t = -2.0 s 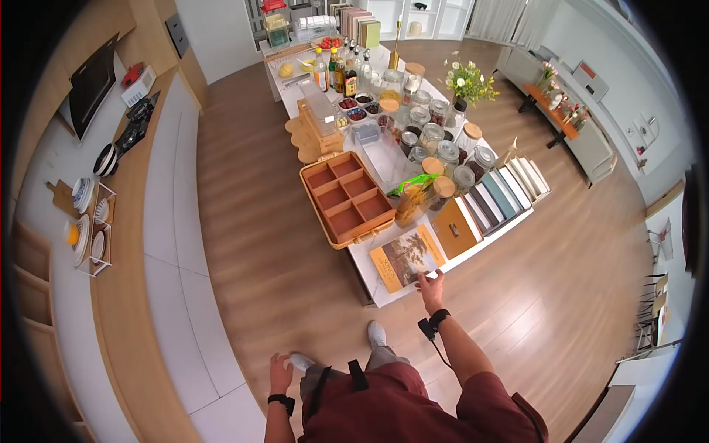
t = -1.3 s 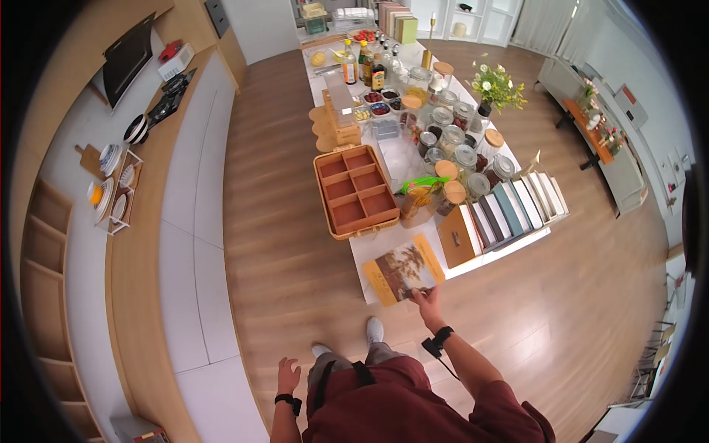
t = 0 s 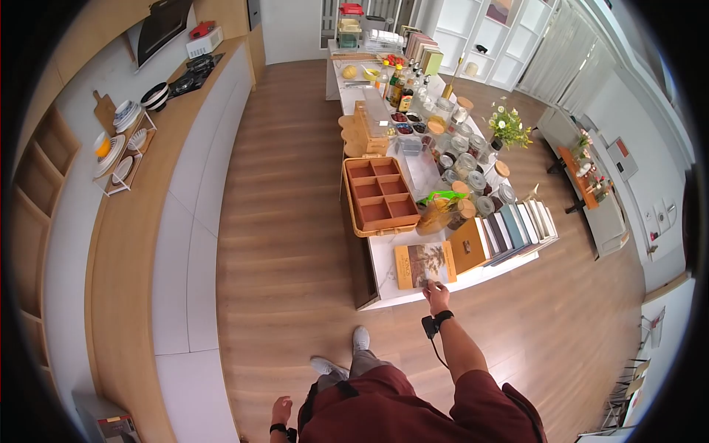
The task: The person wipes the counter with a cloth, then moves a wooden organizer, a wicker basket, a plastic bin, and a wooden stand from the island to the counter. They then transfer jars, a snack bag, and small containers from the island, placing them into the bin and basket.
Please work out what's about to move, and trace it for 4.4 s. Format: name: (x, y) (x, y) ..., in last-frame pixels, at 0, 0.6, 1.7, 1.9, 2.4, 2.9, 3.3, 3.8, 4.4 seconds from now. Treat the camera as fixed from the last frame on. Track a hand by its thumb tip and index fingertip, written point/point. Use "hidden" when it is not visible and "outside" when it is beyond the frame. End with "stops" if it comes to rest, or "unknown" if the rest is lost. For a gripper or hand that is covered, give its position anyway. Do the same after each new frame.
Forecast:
left hand: (290, 401)/(289, 397) (280, 403)/(279, 398) (280, 396)/(279, 392) (278, 390)/(277, 386) (280, 397)/(279, 392) (275, 392)/(274, 389) (307, 439)/(305, 437) (262, 442)/(257, 441) outside
right hand: (429, 279)/(432, 282) (418, 292)/(423, 298) (395, 254)/(399, 245) (396, 254)/(399, 245) (380, 264)/(384, 249) (323, 339)/(318, 335) (328, 332)/(321, 329) (310, 341)/(307, 338) (237, 348)/(241, 345)

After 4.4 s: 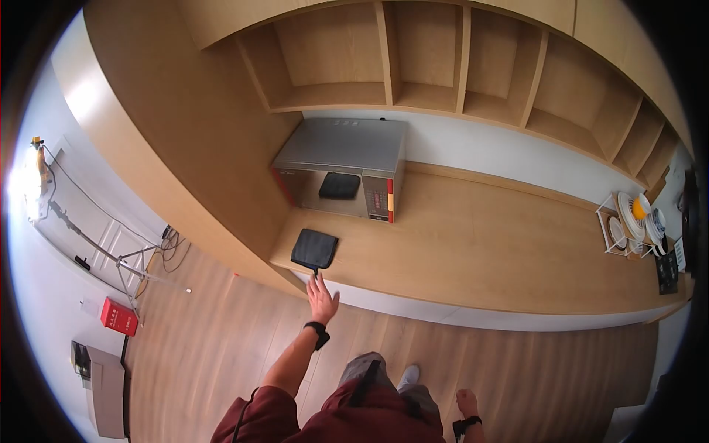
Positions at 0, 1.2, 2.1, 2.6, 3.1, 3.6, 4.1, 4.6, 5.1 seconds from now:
dark gray cleaning cloth: (315, 249) (383, 267) (396, 257) (394, 272) (522, 286) (425, 250) (522, 247) (420, 204) (547, 244)
left hand: (337, 293)/(318, 273) (391, 285)/(400, 257) (404, 271)/(408, 246) (359, 267)/(360, 247) (359, 269)/(354, 246) unknown
right hand: (458, 394)/(458, 397) (391, 343)/(396, 336) (405, 349)/(410, 340) (365, 274)/(377, 257) (507, 279)/(520, 269) (413, 259)/(414, 242) (507, 240)/(520, 231) (413, 208)/(409, 196) (537, 239)/(545, 231)

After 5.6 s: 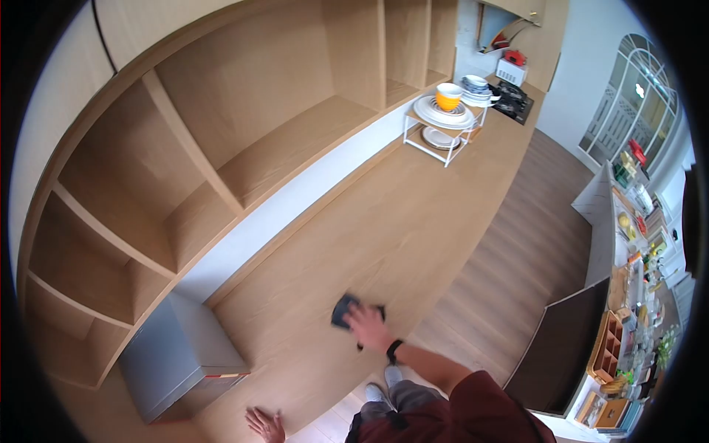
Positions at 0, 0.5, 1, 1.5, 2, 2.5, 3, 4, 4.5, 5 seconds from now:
dark gray cleaning cloth: (356, 315) (436, 261) (409, 268) (460, 204) (357, 251) (398, 163) (428, 170) (478, 196) (489, 166) (490, 144)
left hand: (284, 414)/(258, 404) (382, 329)/(362, 310) unknown
right hand: (356, 329)/(348, 315) (437, 273)/(431, 262) (416, 275)/(403, 265) (453, 212)/(453, 199) (361, 258)/(349, 253) (394, 170)/(391, 161) (419, 176)/(427, 164) (483, 204)/(476, 194) (494, 178)/(489, 167) (491, 152)/(487, 146)

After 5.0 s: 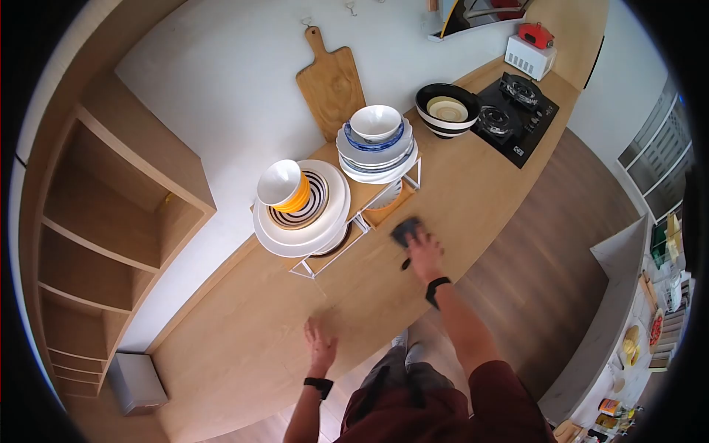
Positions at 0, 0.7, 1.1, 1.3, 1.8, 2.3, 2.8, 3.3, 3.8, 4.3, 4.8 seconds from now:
dark gray cleaning cloth: (412, 236) (406, 240) (495, 183) (522, 181) (439, 176) (406, 146) (440, 155) (494, 161) (522, 176) (539, 177) (549, 156)
left hand: (334, 339)/(318, 319) (377, 285)/(364, 263) (424, 260)/(416, 240) (434, 250)/(409, 230) (436, 250)/(404, 235) (438, 253)/(405, 237) (438, 253)/(405, 236) (437, 251)/(404, 233) (446, 250)/(426, 227) (525, 207)/(519, 182) (535, 174)/(531, 153)
right hand: (408, 252)/(405, 238) (411, 257)/(401, 241) (493, 197)/(494, 180) (517, 193)/(520, 178) (439, 188)/(431, 175) (406, 154)/(399, 144) (436, 166)/(437, 149) (489, 169)/(491, 154) (521, 187)/(520, 173) (543, 186)/(535, 173) (552, 164)/(544, 154)

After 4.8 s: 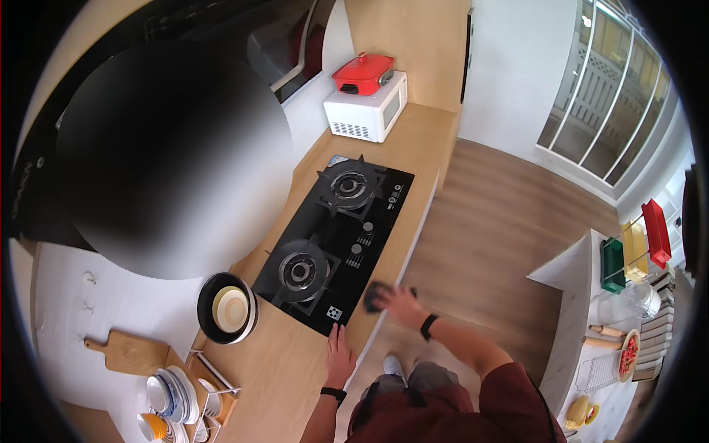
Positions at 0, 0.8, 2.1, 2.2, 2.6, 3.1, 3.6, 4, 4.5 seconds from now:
dark gray cleaning cloth: (384, 297) (399, 258) (394, 151) (384, 147) (364, 146) (393, 151) (434, 117) (407, 135) (413, 109)
left hand: (352, 350)/(340, 327) (389, 303)/(377, 284) (426, 225)/(415, 205) (426, 225)/(415, 205) (423, 229)/(415, 213) (423, 227)/(416, 210) (429, 216)/(418, 202) (440, 167)/(433, 156) (439, 164)/(432, 153)
right hand: (391, 307)/(376, 299) (406, 264)/(392, 257) (395, 160)/(387, 151) (385, 156)/(378, 147) (364, 153)/(356, 147) (397, 157)/(388, 148) (431, 126)/(427, 116) (411, 141)/(401, 135) (414, 113)/(408, 107)

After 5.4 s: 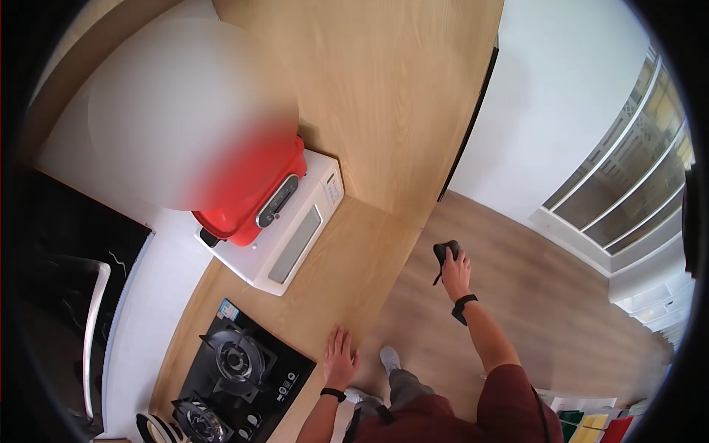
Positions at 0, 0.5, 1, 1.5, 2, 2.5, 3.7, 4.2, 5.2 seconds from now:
dark gray cleaning cloth: (448, 254) (398, 268) (411, 240) (385, 294) (330, 396) outside outside outside outside
right hand: (442, 264)/(446, 248) (395, 278)/(400, 260) (405, 248)/(411, 227) (377, 304)/(385, 281) (323, 408)/(321, 391) outside outside outside outside

